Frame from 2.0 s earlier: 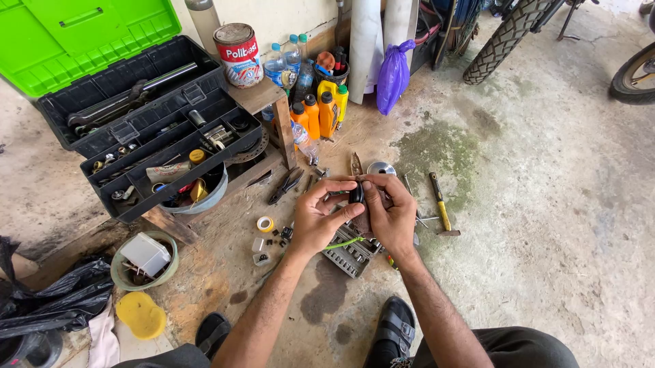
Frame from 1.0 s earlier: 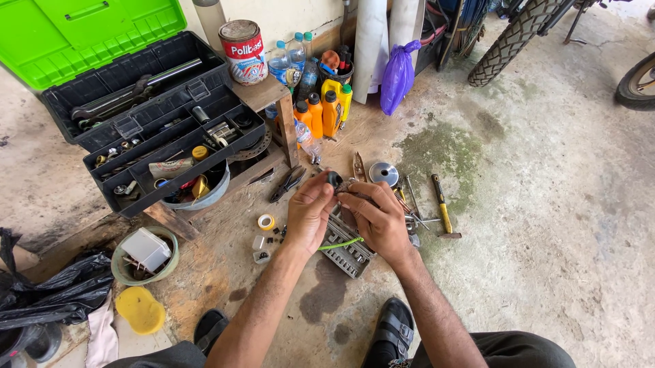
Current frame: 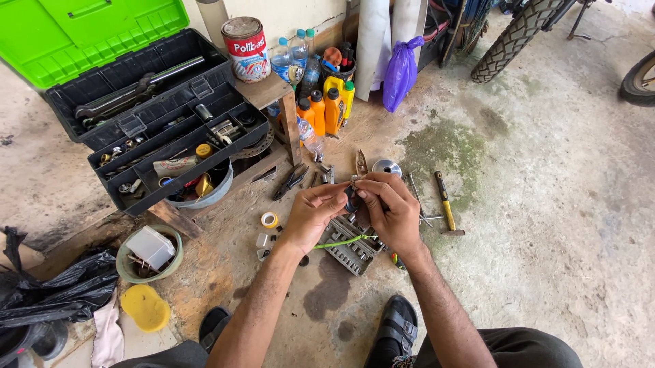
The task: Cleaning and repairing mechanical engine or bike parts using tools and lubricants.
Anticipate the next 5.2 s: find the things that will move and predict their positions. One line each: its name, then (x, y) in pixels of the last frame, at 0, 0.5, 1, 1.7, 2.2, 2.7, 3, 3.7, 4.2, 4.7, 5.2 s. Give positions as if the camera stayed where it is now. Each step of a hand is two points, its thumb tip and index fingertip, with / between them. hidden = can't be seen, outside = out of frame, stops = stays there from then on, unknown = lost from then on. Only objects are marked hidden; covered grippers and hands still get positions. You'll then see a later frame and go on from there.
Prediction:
black rubber seal ring: (352, 199) (343, 190) (335, 181) (343, 198) (334, 181) (340, 196) (339, 200) (324, 195) (327, 199) (333, 203) (343, 200)
dirty brown rag: (364, 213) (350, 217) (351, 212) (360, 215) (350, 218) (350, 220) (352, 221) (336, 210) (340, 212) (346, 209) (350, 222)
left hand: (342, 198)/(349, 187) (342, 205)/(335, 183) (333, 195)/(329, 171) (338, 199)/(344, 187) (324, 187)/(327, 172) (339, 195)/(335, 182) (332, 195)/(334, 187) (325, 190)/(323, 188) (328, 198)/(330, 191) (332, 202)/(336, 191) (335, 200)/(338, 187)
right hand: (362, 190)/(361, 182) (352, 193)/(355, 187) (361, 195)/(356, 188) (353, 198)/(356, 185) (340, 207)/(343, 193) (349, 200)/(349, 188) (354, 196)/(351, 187) (335, 218)/(328, 207) (344, 218)/(335, 211) (348, 213)/(339, 198) (350, 213)/(346, 197)

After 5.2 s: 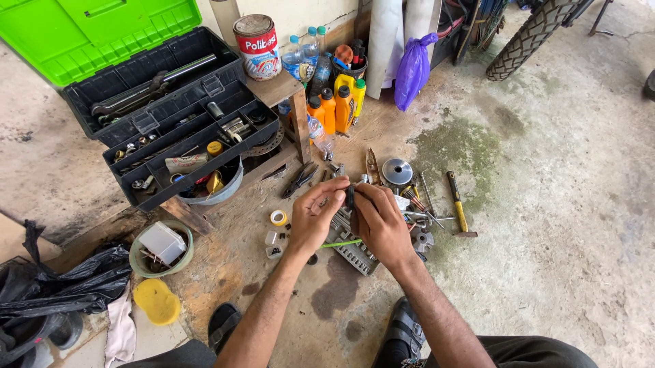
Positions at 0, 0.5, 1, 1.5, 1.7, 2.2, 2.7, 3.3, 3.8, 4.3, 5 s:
black rubber seal ring: (350, 196) (348, 205) (348, 212) (345, 210) (344, 209) (342, 205) (350, 209) (354, 216) (349, 209) (342, 210) (315, 208)
dirty brown rag: (357, 219) (357, 228) (364, 236) (359, 233) (358, 235) (356, 225) (362, 225) (355, 231) (359, 227) (353, 236) (347, 218)
left hand: (342, 196)/(345, 183) (348, 220)/(348, 192) (344, 227)/(349, 198) (340, 224)/(345, 194) (340, 224)/(343, 194) (337, 215)/(340, 188) (348, 224)/(346, 197) (347, 216)/(355, 208) (347, 227)/(343, 197) (339, 229)/(340, 206) (309, 227)/(322, 208)
right hand: (357, 209)/(354, 193) (355, 207)/(352, 200) (362, 209)/(353, 206) (363, 211)/(350, 203) (354, 220)/(343, 213) (351, 211)/(346, 194) (357, 204)/(358, 192) (358, 211)/(363, 201) (356, 207)/(357, 195) (345, 204)/(343, 198) (328, 196)/(316, 186)

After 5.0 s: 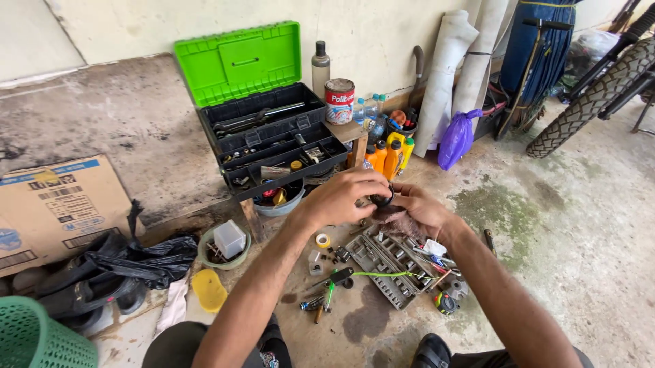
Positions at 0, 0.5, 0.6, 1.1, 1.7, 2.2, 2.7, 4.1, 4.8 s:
black rubber seal ring: (382, 195) (356, 164) (349, 158) (328, 137) (328, 129) (332, 133) (335, 141) stops
dirty brown rag: (397, 218) (379, 188) (374, 182) (366, 154) (338, 129) (342, 125) stops
left hand: (375, 209)/(387, 195) (351, 170)/(361, 157) (344, 165)/(354, 150) (327, 138)/(332, 127) (328, 127)/(332, 119) (330, 135)/(331, 126) (328, 143)/(327, 139) (328, 139)/(330, 134) (319, 138)/(319, 136)
right hand: (386, 197)/(376, 191) (363, 163)/(359, 160) (360, 155)/(355, 153) (356, 127)/(357, 121) (335, 119)/(334, 111) (344, 119)/(340, 113) (340, 139)/(335, 130) (338, 135)/(337, 127) (334, 145)/(330, 138)

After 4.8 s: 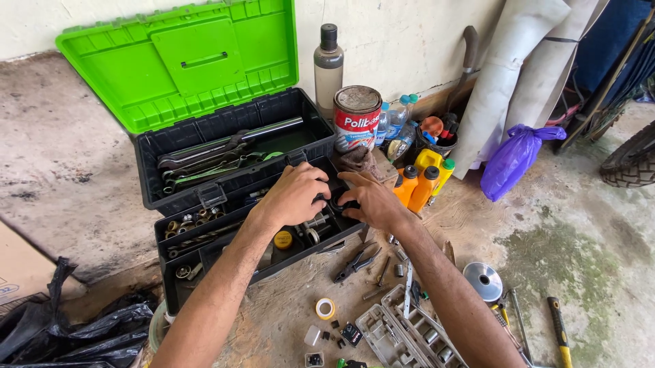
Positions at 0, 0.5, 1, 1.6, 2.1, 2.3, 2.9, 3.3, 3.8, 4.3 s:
left hand: (323, 207)/(324, 201) (326, 207)/(327, 199) (329, 202)/(328, 192) (300, 239)/(300, 224) (301, 259)/(302, 241) (309, 264)/(313, 244) (383, 317)/(387, 298) (401, 325)/(403, 309) (369, 360)/(374, 337) outside/(347, 334)
right hand: (346, 216)/(341, 205) (342, 203)/(342, 186) (338, 198)/(337, 176) (338, 221)/(336, 194) (352, 234)/(346, 202) (355, 258)/(346, 225) (437, 324)/(423, 289) (456, 342)/(441, 308) (414, 365)/(407, 337) outside/(373, 355)

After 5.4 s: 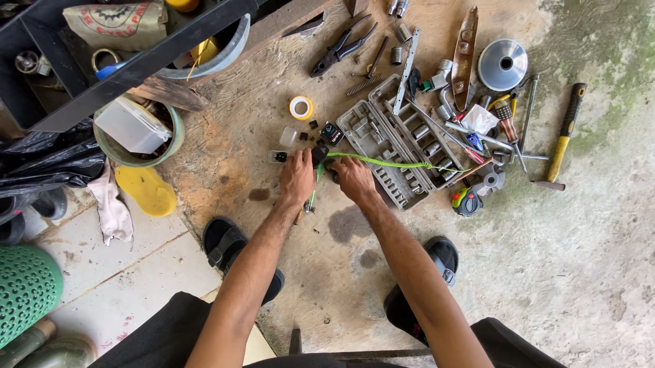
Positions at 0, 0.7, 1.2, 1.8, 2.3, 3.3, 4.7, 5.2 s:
black rubber seal ring: (334, 174) (353, 184) (361, 174) (373, 178) (375, 175) (305, 68) outside outside
left hand: (315, 173)/(305, 149) (342, 175)/(339, 156) (370, 180)/(363, 183) (387, 189)/(375, 177) (390, 189)/(383, 171) (322, 103)/(315, 51) outside outside
right hand: (342, 172)/(332, 165) (355, 182)/(352, 172) (390, 195)/(390, 184) (419, 187)/(425, 180) (424, 183)/(424, 176) (360, 90)/(366, 68) outside outside

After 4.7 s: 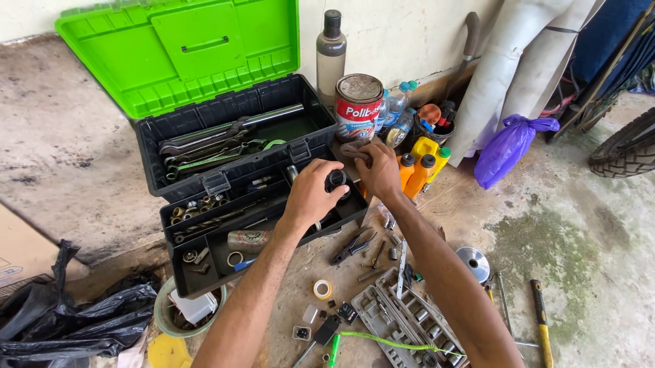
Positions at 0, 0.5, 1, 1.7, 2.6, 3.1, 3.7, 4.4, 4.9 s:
dirty brown rag: (356, 151) (391, 201) (460, 273) outside (519, 365) outside outside outside outside
black rubber seal ring: (336, 180) (363, 196) (412, 239) (490, 325) (504, 315) (469, 319) (431, 323) (445, 351) (417, 354)
left hand: (348, 190)/(341, 166) (374, 209)/(369, 179) (431, 249)/(423, 231) (520, 342)/(504, 326) (497, 323)/(503, 320) (484, 342)/(479, 326) (431, 330)/(432, 322) outside/(446, 362) (443, 366)/(426, 347)
right hand: (358, 160)/(362, 149) (385, 190)/(388, 180) (436, 259)/(439, 228) (538, 334)/(509, 305) (496, 312)/(476, 314) (494, 351)/(489, 327) (456, 334)/(464, 305) (457, 354)/(456, 323) (455, 366)/(454, 335)

